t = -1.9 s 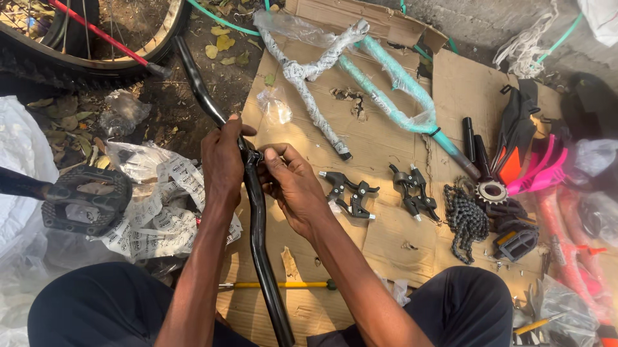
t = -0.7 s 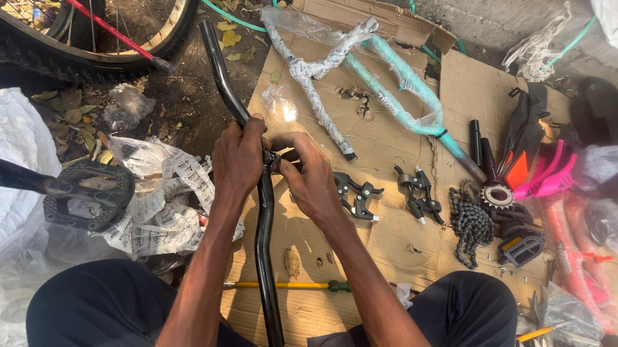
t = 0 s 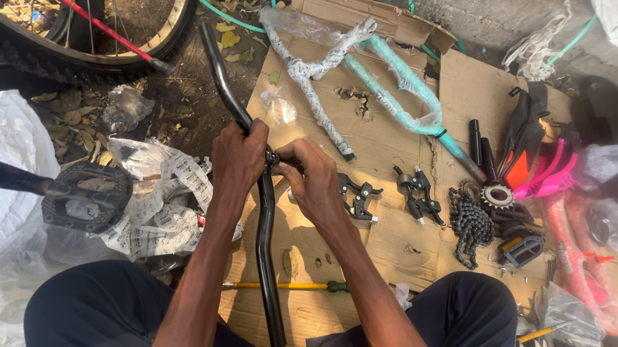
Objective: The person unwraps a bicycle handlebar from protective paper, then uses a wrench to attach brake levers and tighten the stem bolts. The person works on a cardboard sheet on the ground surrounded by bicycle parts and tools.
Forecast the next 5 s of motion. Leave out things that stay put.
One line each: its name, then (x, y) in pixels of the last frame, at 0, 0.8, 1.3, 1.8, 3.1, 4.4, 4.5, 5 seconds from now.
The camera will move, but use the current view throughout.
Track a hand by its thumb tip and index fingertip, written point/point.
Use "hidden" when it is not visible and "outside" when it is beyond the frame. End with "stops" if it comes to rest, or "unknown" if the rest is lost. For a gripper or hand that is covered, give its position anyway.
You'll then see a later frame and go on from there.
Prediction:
black handlebar with stem: (265, 166) (317, 149) (327, 149) (298, 166) (316, 173) (306, 182) (303, 184) (297, 192)
silver ring spanner: hidden (329, 239) (329, 239) (329, 239) (329, 240) (335, 207) (330, 225) (334, 275)
left hand: (257, 122)/(259, 150) (311, 122)/(297, 158) (317, 128)/(312, 167) (258, 149)/(247, 145) (255, 165)/(248, 177) (249, 184)/(243, 187) (247, 190)/(240, 190) (283, 171)/(276, 169)
right hand: (281, 165)/(280, 157) (342, 220)/(352, 226) (357, 201)/(363, 229) (349, 199)/(361, 197) (338, 257)/(338, 254) (334, 226)/(332, 232) (326, 241)/(325, 245) (519, 326)/(521, 321)

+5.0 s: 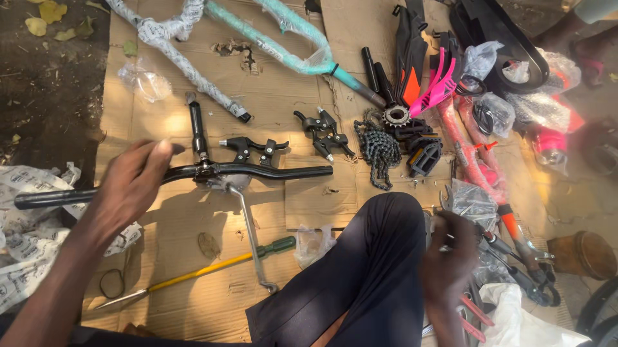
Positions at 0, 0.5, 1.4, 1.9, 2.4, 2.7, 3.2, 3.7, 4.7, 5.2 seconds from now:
black handlebar with stem: (203, 172) (202, 171) (212, 168) (213, 165) (209, 155) (224, 147) (226, 149) (224, 148) (222, 154) (194, 99)
large flat wrench with yellow mark: hidden hidden (446, 222) (291, 230) (259, 185) (407, 171) (345, 149) (357, 139) (228, 163) (278, 120)
left hand: (175, 153)/(173, 154) (215, 153)/(211, 156) (213, 144)/(217, 154) (215, 139)/(204, 155) (180, 169)/(161, 182) (165, 176)/(164, 181) (149, 167)/(159, 180) (178, 171)/(172, 173) (181, 187)/(179, 182) (139, 108)/(114, 87)
right hand: (432, 225)/(433, 220) (452, 252)/(459, 248) (448, 223)/(437, 221) (280, 231)/(279, 200) (267, 203)/(271, 173) (310, 174)/(332, 154) (303, 176)/(307, 170) (293, 164)/(298, 157) (237, 194)/(250, 188) (253, 146)/(273, 131)

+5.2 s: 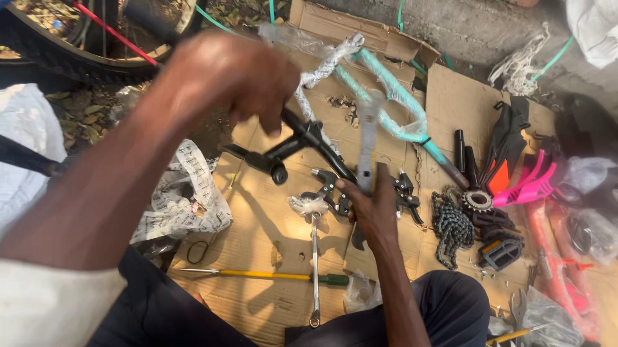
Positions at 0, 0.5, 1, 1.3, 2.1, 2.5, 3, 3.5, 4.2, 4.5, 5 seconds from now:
black handlebar with stem: (309, 133) (294, 107) (301, 114) (303, 108) (270, 107) (260, 97) (261, 98) (258, 98) (236, 84) (225, 78) (272, 110)
large flat wrench with yellow mark: (366, 169) (340, 156) (351, 173) (365, 189) (323, 109) (305, 121) (297, 113) (281, 111) (310, 144) (370, 197) (378, 217)
left hand: (274, 129)/(263, 110) (294, 92)/(265, 75) (298, 114)/(296, 104) (302, 117)/(297, 113) (269, 113)/(263, 101) (261, 99)/(259, 98) (259, 99)/(256, 94) (254, 100)/(252, 96) (231, 78)/(226, 77) (205, 58)/(201, 75) (257, 95)/(255, 112)
right hand: (338, 184)/(358, 177) (305, 174)/(319, 169) (342, 188)/(342, 165) (354, 196)/(364, 172) (318, 145)/(330, 107) (305, 157)/(318, 127) (294, 149)/(304, 115) (293, 143)/(310, 102) (307, 184)/(318, 155) (363, 218)/(373, 204) (374, 224)/(382, 213)

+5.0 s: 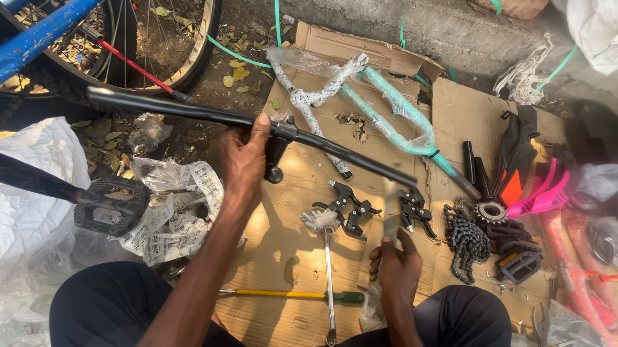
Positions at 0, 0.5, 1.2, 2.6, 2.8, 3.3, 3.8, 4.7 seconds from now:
black handlebar with stem: (282, 130) (289, 130) (313, 131) (302, 122) (310, 124) (309, 125) (302, 123) (231, 111)
large flat wrench with yellow mark: (390, 231) (361, 168) (345, 133) (386, 121) (534, 114) (496, 120) (485, 117) (399, 218)
left hand: (268, 116)/(266, 133) (282, 126)/(282, 115) (295, 129)/(302, 120) (297, 134)/(295, 115) (306, 136)/(303, 121) (304, 138)/(303, 119) (296, 135)/(296, 117) (216, 99)/(221, 109)
right hand: (387, 239)/(394, 226) (359, 220)/(374, 188) (333, 185)/(347, 149) (391, 168)/(403, 140) (449, 146)/(490, 117) (444, 152)/(469, 124) (438, 157)/(479, 129) (396, 231)/(401, 218)

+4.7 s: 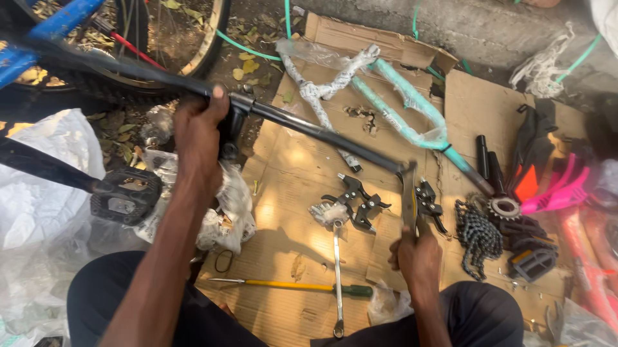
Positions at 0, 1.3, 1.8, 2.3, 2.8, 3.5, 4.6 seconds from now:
black handlebar with stem: (241, 103) (302, 146) (280, 173) (278, 194) (282, 195) (275, 196) (324, 146)
silver ring spanner: (338, 278) (348, 273) (365, 240) (327, 264) (329, 263) (321, 276) (321, 276)
large flat wrench with yellow mark: (409, 212) (391, 214) stops
left hand: (227, 91)/(231, 101) (266, 132)/(293, 152) (253, 125)/(275, 150) (259, 138)/(283, 172) (266, 145)/(287, 176) (254, 145)/(276, 173) (338, 156)/(334, 163)
right hand: (406, 226)/(411, 213) (344, 254)/(344, 247) (372, 209)/(361, 203) (315, 199)/(298, 215) (312, 205)/(301, 209) (310, 201)/(305, 206) (388, 179)/(411, 178)

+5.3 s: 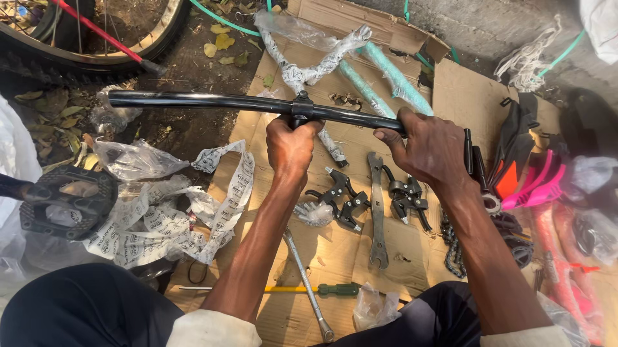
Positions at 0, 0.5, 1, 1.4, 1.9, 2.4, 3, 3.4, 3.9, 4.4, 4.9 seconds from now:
black handlebar with stem: (301, 109) (300, 107) (304, 110) (296, 148) (295, 182) (291, 130) (279, 137) (294, 160) (306, 169) (308, 170) (308, 174)
large flat wrench with yellow mark: (378, 211) (378, 211) (378, 211) (378, 211) (378, 211) (378, 211) (376, 203) (427, 198) (327, 198) (584, 295) (488, 224)
left hand: (319, 123)/(311, 127) (316, 124)/(309, 126) (292, 136)/(278, 135) (206, 153)/(168, 154) (188, 191)/(172, 193) (199, 140)/(176, 160) (187, 170)/(171, 177) (196, 165)/(193, 168) (220, 160)/(201, 182) (215, 167)/(197, 190) (216, 171)/(199, 194)
right hand: (374, 134)/(402, 133) (390, 124)/(403, 126) (398, 138)/(410, 151) (379, 164)/(397, 178) (378, 198)/(388, 202) (374, 142)/(377, 143) (360, 224)/(381, 216) (420, 206)/(413, 206) (324, 229)/(322, 226) (475, 240)/(480, 221) (436, 231)/(416, 229)

